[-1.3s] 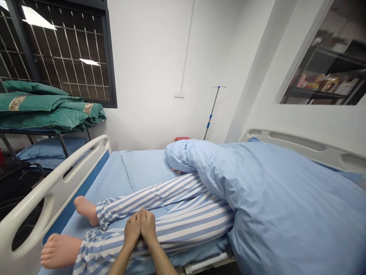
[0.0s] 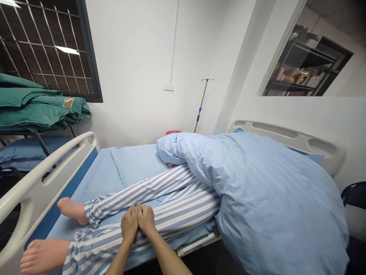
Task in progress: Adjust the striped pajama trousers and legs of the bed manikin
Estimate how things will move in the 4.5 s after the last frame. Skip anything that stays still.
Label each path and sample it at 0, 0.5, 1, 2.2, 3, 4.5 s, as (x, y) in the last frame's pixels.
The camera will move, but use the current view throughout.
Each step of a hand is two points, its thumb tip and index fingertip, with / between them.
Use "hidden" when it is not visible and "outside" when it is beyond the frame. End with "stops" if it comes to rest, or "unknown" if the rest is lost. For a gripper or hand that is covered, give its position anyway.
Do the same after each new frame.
blue and white striped pajama trousers: (153, 213) (155, 209) (155, 210) (160, 207) (161, 206) (165, 206)
left hand: (134, 208)/(138, 209) (141, 197)/(145, 205) (143, 203)/(146, 209) (157, 198)/(159, 205) (161, 200)/(162, 208) (174, 198)/(175, 205)
right hand: (140, 203)/(136, 214) (146, 198)/(143, 209) (146, 197)/(145, 209) (158, 195)/(159, 205) (171, 193)/(172, 204) (181, 189)/(181, 199)

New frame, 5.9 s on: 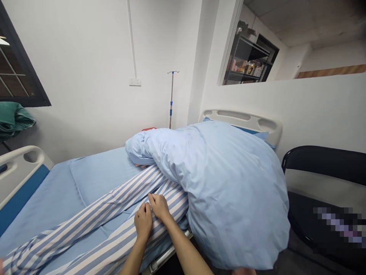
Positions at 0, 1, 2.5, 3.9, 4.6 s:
blue and white striped pajama trousers: (129, 220) (133, 217) (116, 236) (101, 245) (102, 244)
left hand: (147, 203)/(150, 210) (153, 194)/(157, 200) outside (27, 268)/outside (36, 270)/outside
right hand: (150, 192)/(150, 203) (155, 189)/(158, 199) (159, 186)/(160, 195) (30, 267)/outside (28, 266)/outside

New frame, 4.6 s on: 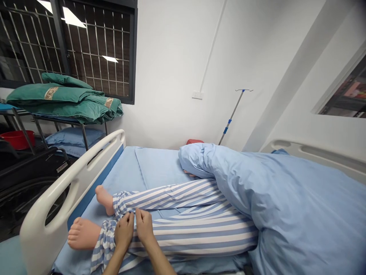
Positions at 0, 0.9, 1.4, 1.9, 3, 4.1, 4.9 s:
blue and white striped pajama trousers: (174, 225) (178, 223) (179, 224) (182, 224) (181, 222) stops
left hand: (132, 214)/(133, 222) (144, 212)/(145, 220) (145, 213)/(145, 223) (147, 214)/(147, 223) (160, 212)/(160, 221) (175, 210)/(175, 219) (176, 213)/(176, 221)
right hand: (138, 209)/(136, 223) (147, 208)/(144, 220) (154, 206)/(153, 220) (158, 210)/(154, 223) (166, 208)/(165, 220) (177, 206)/(176, 216) (183, 209)/(181, 221)

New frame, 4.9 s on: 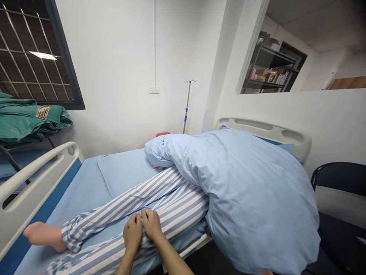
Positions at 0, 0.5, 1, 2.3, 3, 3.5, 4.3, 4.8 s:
blue and white striped pajama trousers: (145, 218) (148, 217) (148, 214) (152, 214) (148, 215) (147, 216) (151, 209) (150, 211)
left hand: (138, 214)/(140, 222) (147, 197)/(148, 205) (148, 208)/(151, 215) (160, 198)/(161, 205) (162, 204)/(164, 210) (163, 204)/(165, 210) (167, 199)/(170, 203) (168, 199)/(170, 205)
right hand: (143, 207)/(143, 220) (150, 201)/(150, 213) (152, 201)/(153, 212) (163, 197)/(162, 208) (166, 189)/(167, 200) (167, 195)/(166, 204) (170, 192)/(171, 202) (173, 190)/(172, 199)

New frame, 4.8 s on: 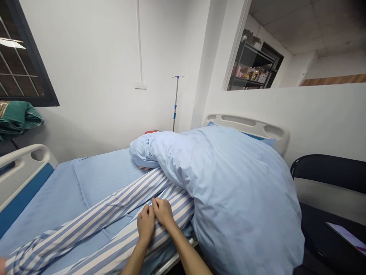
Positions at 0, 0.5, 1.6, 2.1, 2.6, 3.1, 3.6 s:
blue and white striped pajama trousers: (127, 224) (131, 223) (132, 220) (132, 219) (135, 217) (125, 226) (122, 231)
left hand: (150, 206)/(152, 214) (156, 203)/(155, 212) (159, 203)/(163, 210) (162, 201)/(164, 208) (165, 194)/(168, 201) (163, 198)/(166, 205) (151, 211)/(154, 219)
right hand: (154, 196)/(154, 206) (160, 192)/(161, 204) (163, 191)/(164, 202) (165, 192)/(165, 202) (169, 190)/(168, 200) (166, 191)/(167, 201) (162, 194)/(164, 204)

